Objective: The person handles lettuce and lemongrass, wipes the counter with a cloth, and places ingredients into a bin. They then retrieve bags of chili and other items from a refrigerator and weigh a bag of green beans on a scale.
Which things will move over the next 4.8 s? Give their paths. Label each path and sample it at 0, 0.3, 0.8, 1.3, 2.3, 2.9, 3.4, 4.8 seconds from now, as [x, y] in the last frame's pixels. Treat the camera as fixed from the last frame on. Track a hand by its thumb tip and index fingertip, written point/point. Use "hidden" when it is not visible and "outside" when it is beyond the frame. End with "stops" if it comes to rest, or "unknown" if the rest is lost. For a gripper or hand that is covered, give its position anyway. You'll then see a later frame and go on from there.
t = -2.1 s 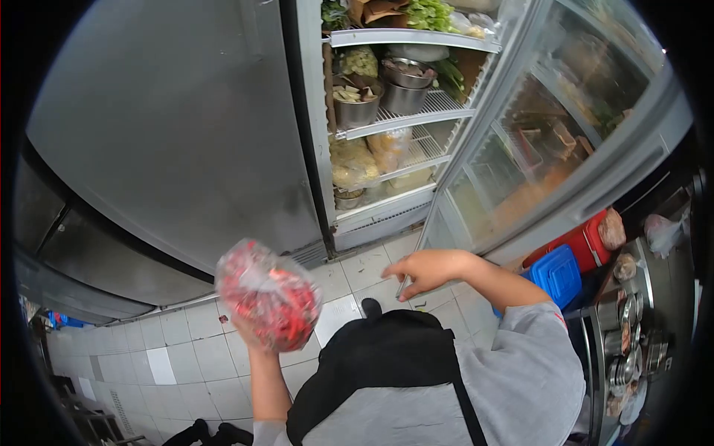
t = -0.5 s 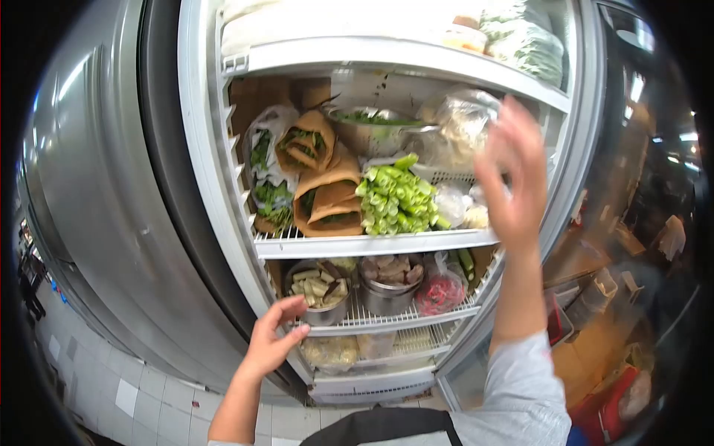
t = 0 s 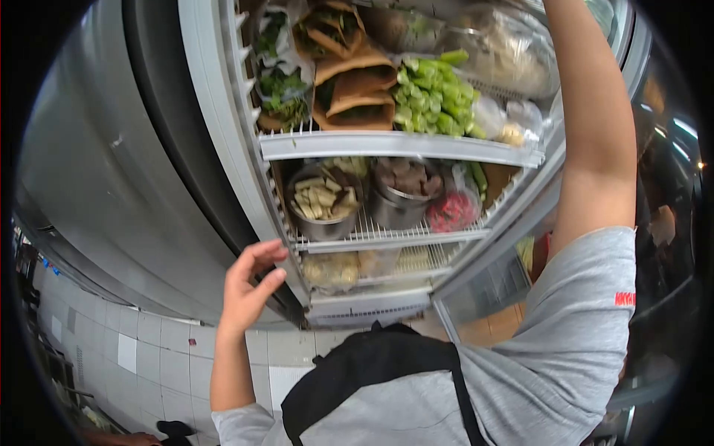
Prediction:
white food pack with blue and red labels: hidden hidden [547, 245] [435, 264] [406, 305] [423, 341] [415, 350] [419, 269]

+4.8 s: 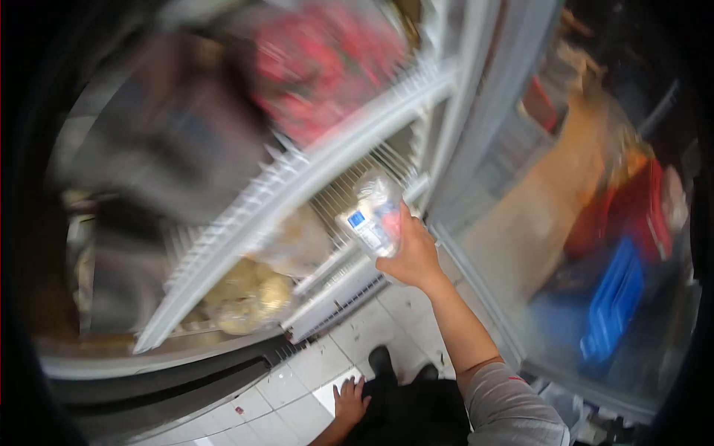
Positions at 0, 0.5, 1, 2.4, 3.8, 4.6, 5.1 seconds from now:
white food pack with blue and red labels: [374, 216] hidden hidden [407, 366] hidden hidden hidden

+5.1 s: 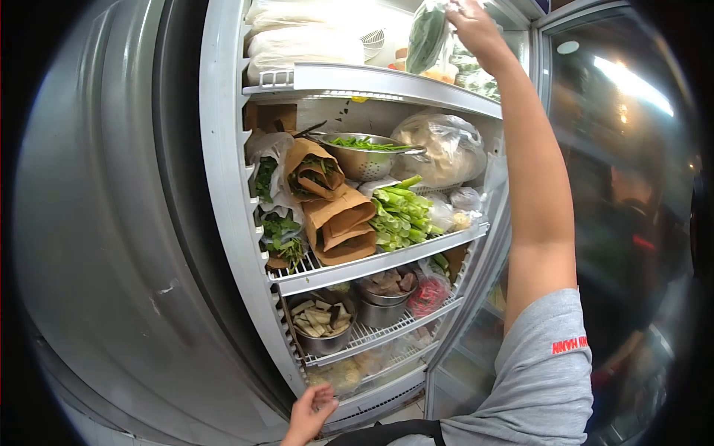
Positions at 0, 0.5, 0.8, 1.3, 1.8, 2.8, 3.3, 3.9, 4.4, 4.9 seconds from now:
bag of green beans: [427, 37] [367, 268] [405, 267] [412, 268] [442, 302] [454, 307] [492, 396] hidden hidden hidden
left hand: [335, 403]/[329, 386] [336, 266]/[382, 251] [432, 299]/[396, 247] [425, 266]/[430, 232] [451, 323]/[435, 289] [457, 325]/[430, 300] [472, 395]/[476, 373] unknown
right hand: [451, 26]/[452, 27] [420, 341]/[399, 314] [417, 337]/[444, 267] [449, 280]/[421, 262] [423, 330]/[451, 285] [452, 323]/[478, 295] [487, 427]/[528, 389] unknown

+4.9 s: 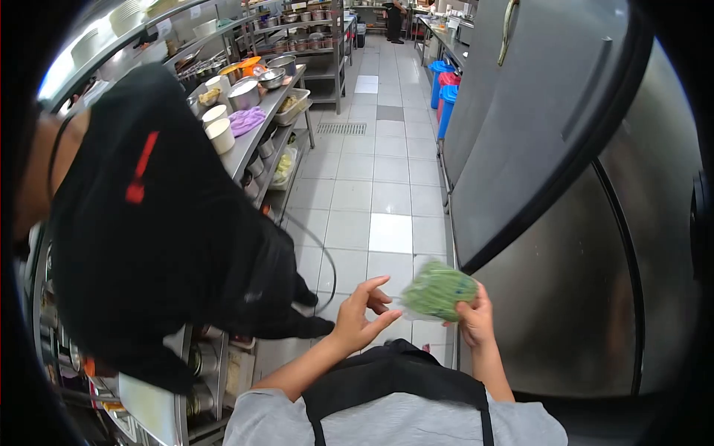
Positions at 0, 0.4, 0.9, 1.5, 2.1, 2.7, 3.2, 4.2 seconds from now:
bag of green beans: [440, 291] [454, 153] [392, 99] [346, 62] [317, 52] [302, 42] [263, 39] [250, 58]
steel mixing bowl: [271, 78] [271, 78] [271, 78] [271, 75] [266, 65] [249, 59] stops
left hand: [394, 314]/[384, 282] [392, 183]/[379, 174] [317, 113]/[314, 117] [279, 72]/[277, 71] [266, 55]/[266, 55] [257, 56]/[256, 54] [270, 52]/[267, 48] [280, 74]/[273, 74]
right hand: [457, 305]/[463, 282] [465, 152]/[470, 150] [399, 94]/[403, 94] [352, 56]/[353, 57] [321, 46]/[323, 47] [307, 37]/[307, 38] [269, 35]/[267, 37] [259, 47]/[258, 48]

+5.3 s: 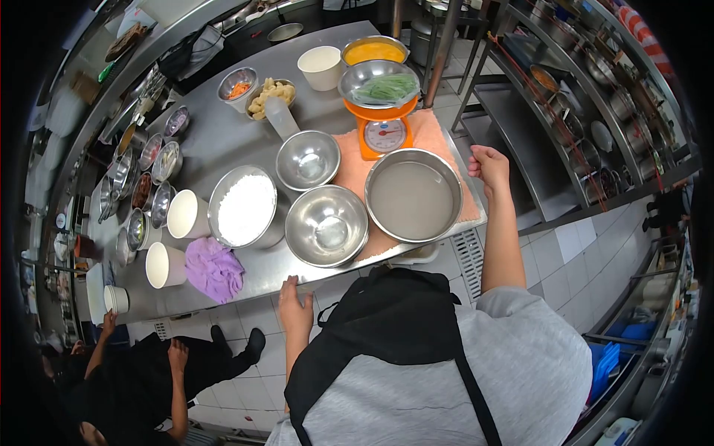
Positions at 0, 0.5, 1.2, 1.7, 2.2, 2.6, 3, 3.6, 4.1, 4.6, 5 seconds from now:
bag of green beans: [386, 88] [386, 88] [383, 87] [382, 85] [326, 229] [319, 253] [353, 218] [543, 237] [526, 222] [491, 197] [502, 224]
steel mixing bowl: [379, 86] [379, 86] [375, 84] [381, 81] [323, 222] [329, 244] [350, 220] [380, 83] [379, 85] stops
right hand: [476, 150]/[471, 149] [464, 144]/[460, 144] [408, 73]/[402, 88] [413, 84]/[408, 90] [367, 209]/[372, 204] [346, 279]/[326, 231] [365, 246]/[357, 187] [543, 257]/[531, 217] [528, 242]/[513, 204] [496, 217]/[473, 183] [505, 246]/[488, 207]

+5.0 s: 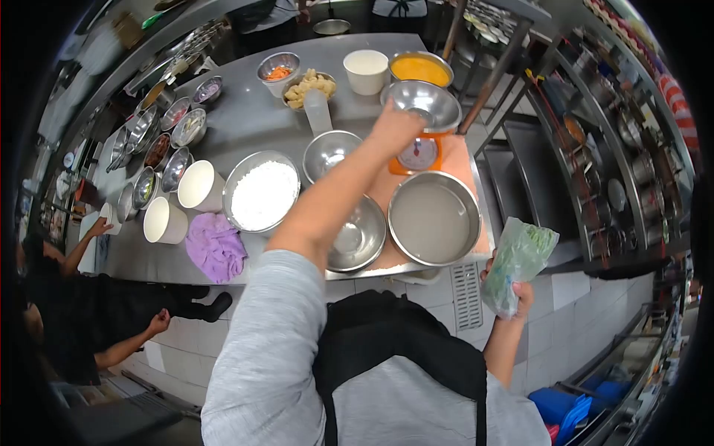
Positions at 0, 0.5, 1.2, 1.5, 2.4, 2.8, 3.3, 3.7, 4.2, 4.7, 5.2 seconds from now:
bag of green beans: [517, 264] [515, 246] [516, 258] [515, 259] [539, 304] [538, 297] [531, 282] [494, 96] [410, 93] [419, 105] [419, 105]
steel mixing bowl: [422, 107] [331, 160] [343, 154] stops
steel mixing bowl: [357, 234] [357, 234] [343, 226] [342, 219] [429, 94] [425, 95] stops
left hand: [407, 132]/[417, 127] [318, 189]/[325, 178] [335, 272]/[346, 258] [328, 236]/[331, 227] [431, 118]/[435, 116] [424, 121]/[434, 115] [383, 148]/[383, 128] [267, 277]/[247, 269] [241, 324]/[221, 320] [251, 303]/[228, 296] [269, 284]/[246, 272]
right hand: [516, 286]/[506, 246] [515, 265]/[504, 227] [517, 278]/[507, 238] [515, 278]/[504, 239] [539, 317]/[535, 286] [538, 310]/[532, 279] [531, 296]/[523, 265] [490, 110]/[496, 77] [412, 110]/[429, 88] [440, 88]/[457, 76] [474, 110]/[473, 105]

